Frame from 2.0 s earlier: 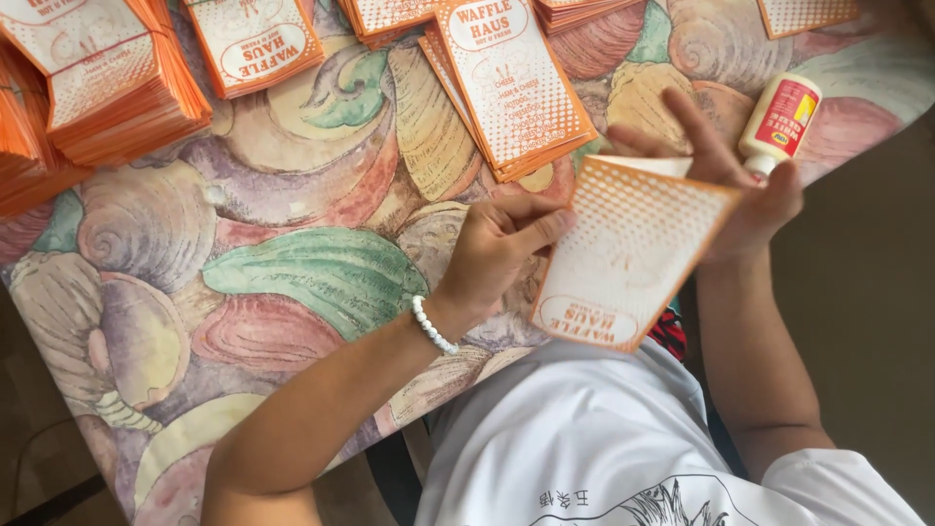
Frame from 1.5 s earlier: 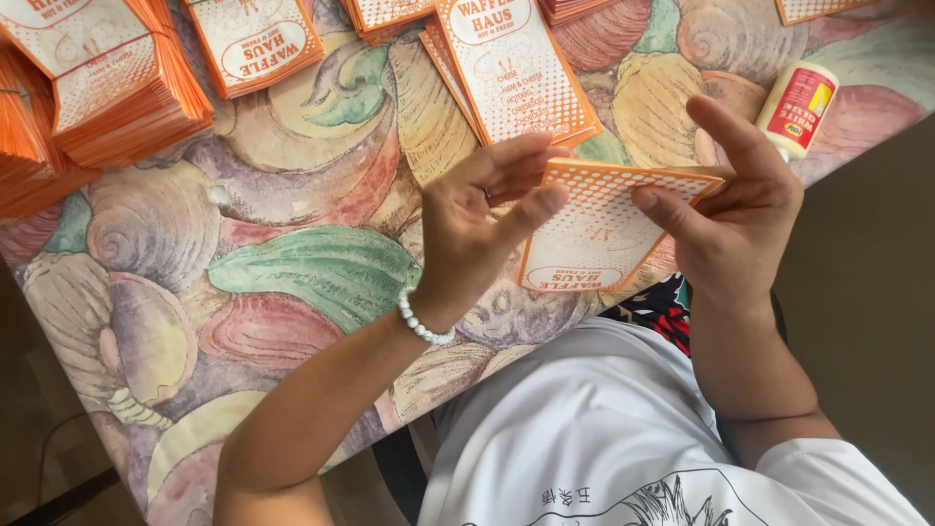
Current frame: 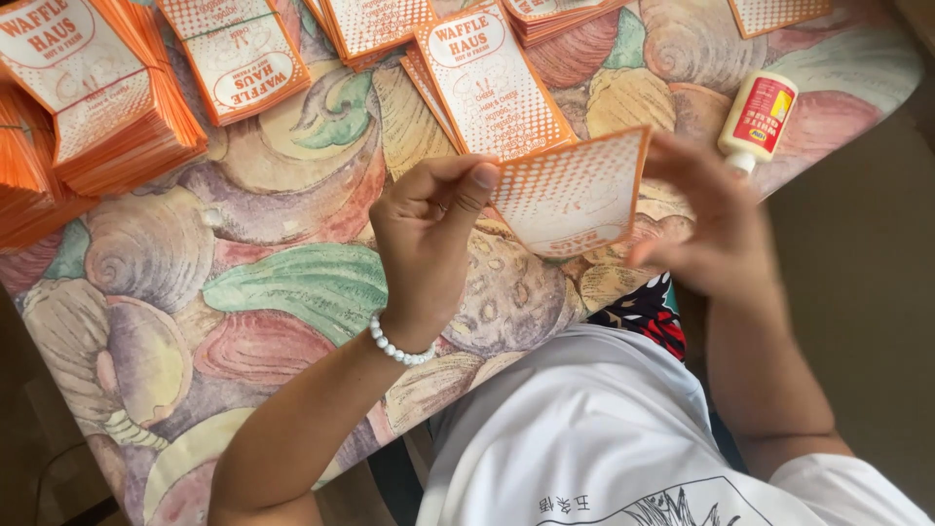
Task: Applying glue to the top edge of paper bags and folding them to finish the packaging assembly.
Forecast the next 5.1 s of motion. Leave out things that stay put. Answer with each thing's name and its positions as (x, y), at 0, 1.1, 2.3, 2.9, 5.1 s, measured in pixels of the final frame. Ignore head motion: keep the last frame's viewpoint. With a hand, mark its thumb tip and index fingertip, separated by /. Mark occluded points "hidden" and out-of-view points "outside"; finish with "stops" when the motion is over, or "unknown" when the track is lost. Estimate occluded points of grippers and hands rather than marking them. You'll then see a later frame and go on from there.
orange and white Waffle Haus paper bag: (570, 193) (604, 212) (606, 214) (603, 232) hidden
left hand: (485, 172)/(488, 166) (521, 185)/(519, 177) (522, 187)/(521, 185) (553, 308)/(554, 249) (517, 243)/(499, 177)
right hand: (630, 253)/(649, 135) (660, 195)/(719, 116) (671, 175)/(734, 110) (613, 184)/(608, 176) unknown

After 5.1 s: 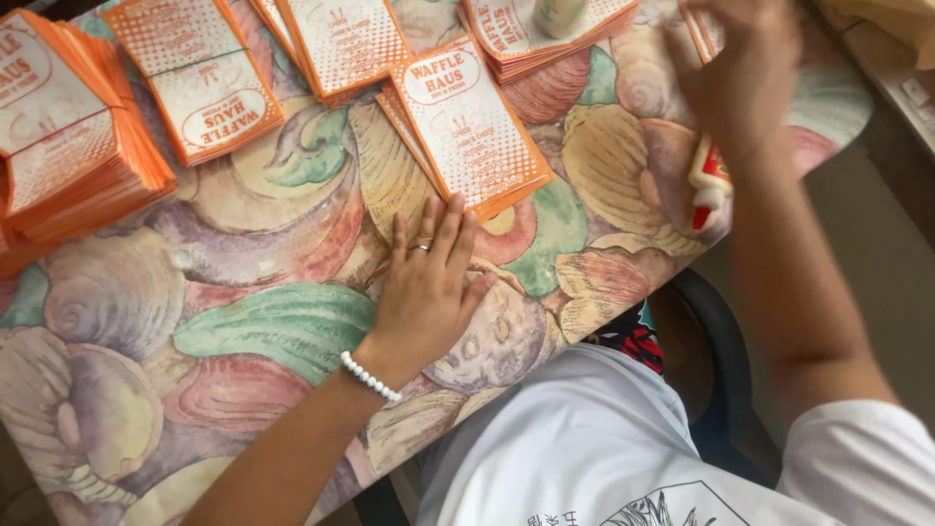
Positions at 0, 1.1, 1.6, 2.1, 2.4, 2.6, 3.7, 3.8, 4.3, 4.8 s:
orange and white Waffle Haus paper bag: (470, 123) (528, 185) (547, 190) (560, 194) stops
white glue bottle with red tip: (711, 172) (711, 172) (711, 172) (753, 161) (823, 181) (793, 195) (646, 265) (655, 259) (631, 275) (626, 280)
left hand: (497, 277)/(477, 212) (510, 288)/(512, 237) (508, 317)/(521, 281) (511, 326)/(526, 293) (508, 328)/(523, 303) (507, 328)/(521, 303) (507, 327)/(516, 307) (505, 325)/(516, 307) (503, 325)/(518, 305) (506, 323)/(524, 303)

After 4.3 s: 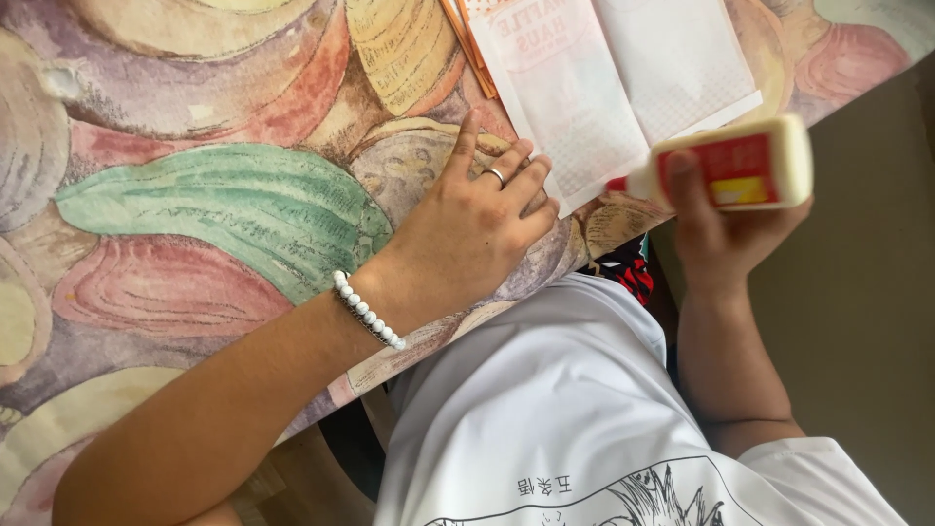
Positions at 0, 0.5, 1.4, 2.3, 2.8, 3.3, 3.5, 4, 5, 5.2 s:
orange and white Waffle Haus paper bag: (615, 70) (615, 70) (615, 70) (608, 46) (582, 58) stops
white glue bottle with red tip: (723, 169) (714, 176) (770, 147) (897, 120) (807, 150) (700, 164) (710, 155) (736, 142) (817, 108) (763, 128)
left hand: (524, 231)/(543, 208) (528, 228)/(550, 207) (525, 222)/(547, 207) (586, 139)/(625, 137) (577, 164)/(581, 144) (552, 191)/(549, 165) stops
right hand: (683, 147)/(712, 172) (675, 153)/(712, 178) (745, 127)/(772, 137) (853, 109)/(836, 105) (728, 149)/(756, 140) (630, 163)/(673, 149) (659, 147)/(699, 141) (689, 127)/(733, 119) (773, 91)/(803, 93) (711, 127)/(750, 117)

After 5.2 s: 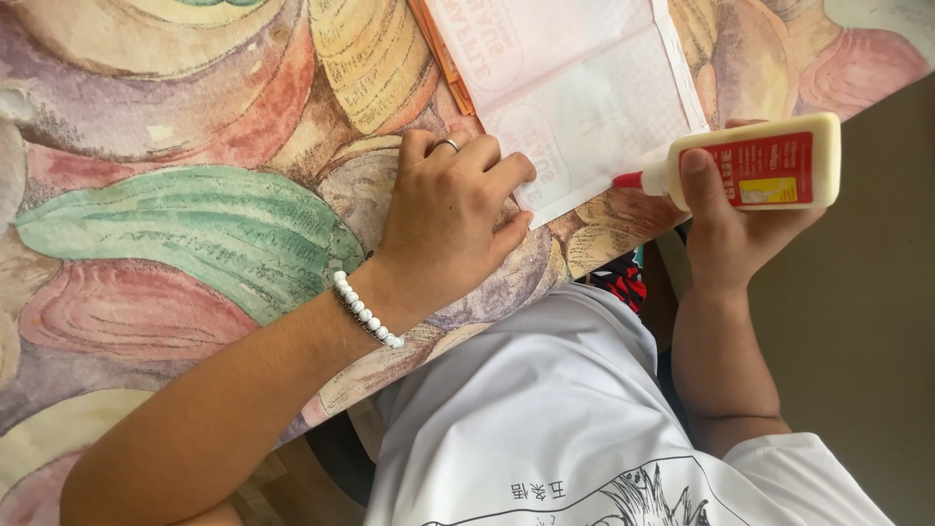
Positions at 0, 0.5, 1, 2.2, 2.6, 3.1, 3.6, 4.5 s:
orange and white Waffle Haus paper bag: (564, 69) (564, 69) (564, 69) (547, 100) (569, 110) (604, 189) (601, 296) (613, 302)
white glue bottle with red tip: (745, 167) (767, 155) (839, 133) (833, 54) stops
left hand: (531, 210)/(523, 190) (529, 211)/(526, 187) (528, 208)/(527, 184) (529, 223)/(519, 216) (516, 241)/(549, 223) (525, 159)/(465, 222) (551, 175)/(562, 229) (570, 241)/(566, 232)
right hand: (700, 148)/(743, 137) (724, 134)/(769, 119) (806, 106)/(859, 117) (800, 13)/outside (626, 78)/outside (700, 154)/(683, 145) (663, 230)/(631, 218) (681, 232)/(658, 171)

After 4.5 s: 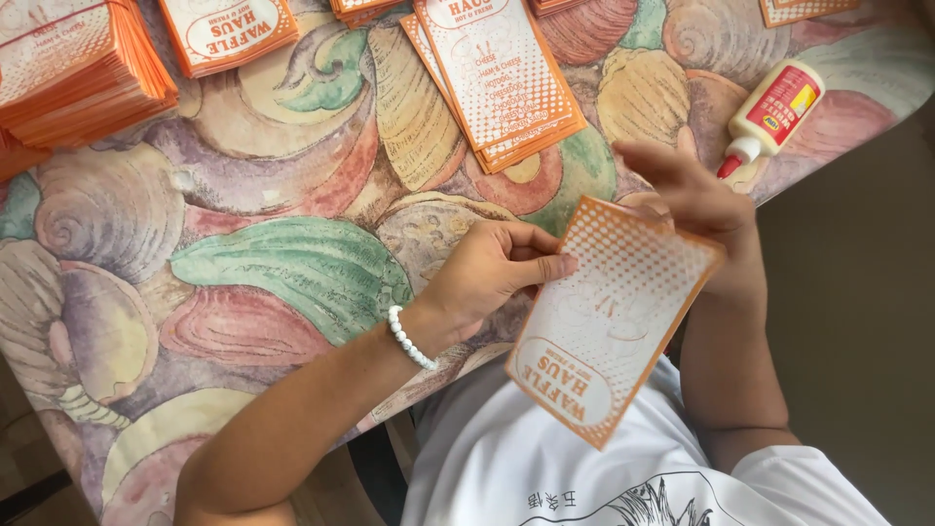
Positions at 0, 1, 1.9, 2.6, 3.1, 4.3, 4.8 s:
orange and white Waffle Haus paper bag: (615, 319) (603, 269) (603, 268) (574, 275) (570, 196) (596, 208) (597, 217)
left hand: (573, 267)/(571, 261) (558, 232)/(556, 218) (554, 245)/(556, 230) (554, 260)/(554, 251) (471, 166)/(475, 156) (509, 183)/(509, 173) (510, 184)/(510, 180)
right hand: (648, 247)/(627, 203) (647, 225)/(749, 126) (643, 230)/(725, 132) (583, 253)/(597, 246) (606, 247)/(649, 147) (665, 167)/(728, 102) (667, 160)/(700, 120)

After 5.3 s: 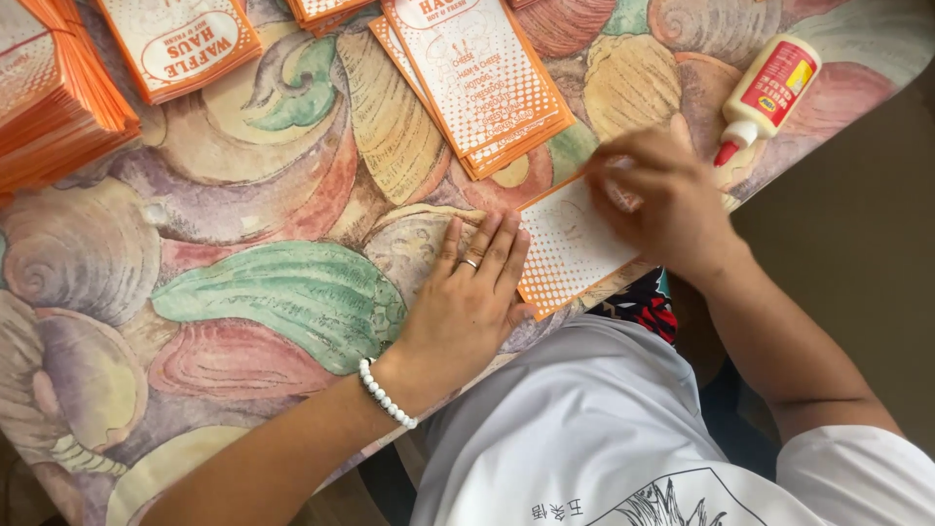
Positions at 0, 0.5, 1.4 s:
left hand: (537, 307)/(527, 234) (538, 312)/(529, 234) (552, 323)/(556, 257)
right hand: (587, 179)/(585, 176) (645, 151)/(637, 142) (662, 290)/(703, 206)

